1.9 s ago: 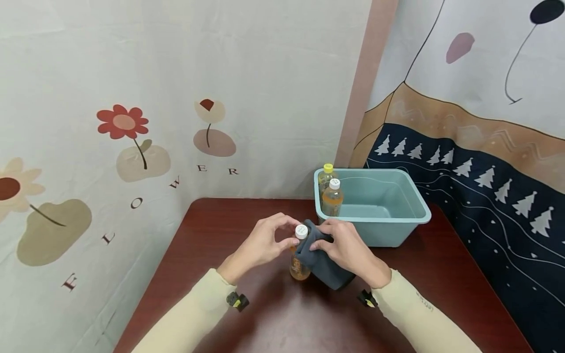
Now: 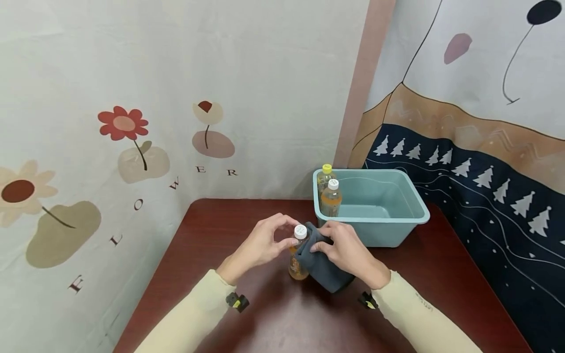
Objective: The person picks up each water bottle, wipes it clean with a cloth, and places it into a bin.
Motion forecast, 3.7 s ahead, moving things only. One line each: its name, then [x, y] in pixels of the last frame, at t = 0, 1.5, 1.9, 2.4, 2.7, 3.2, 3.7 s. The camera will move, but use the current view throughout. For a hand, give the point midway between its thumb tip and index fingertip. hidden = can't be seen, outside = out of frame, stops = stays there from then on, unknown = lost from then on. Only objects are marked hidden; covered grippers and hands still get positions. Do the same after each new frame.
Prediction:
white-capped bottle of amber drink: [298, 255] [328, 188] [354, 178] [361, 198] [361, 206] stops
dark gray cloth: [323, 265] [356, 273] [358, 274] [365, 275] [364, 275] [366, 278] [363, 274]
left hand: [291, 235] [314, 158] [349, 151] [362, 177] [362, 189] [365, 188] [348, 189]
right hand: [303, 245] [340, 256] [343, 259] [348, 259] stops

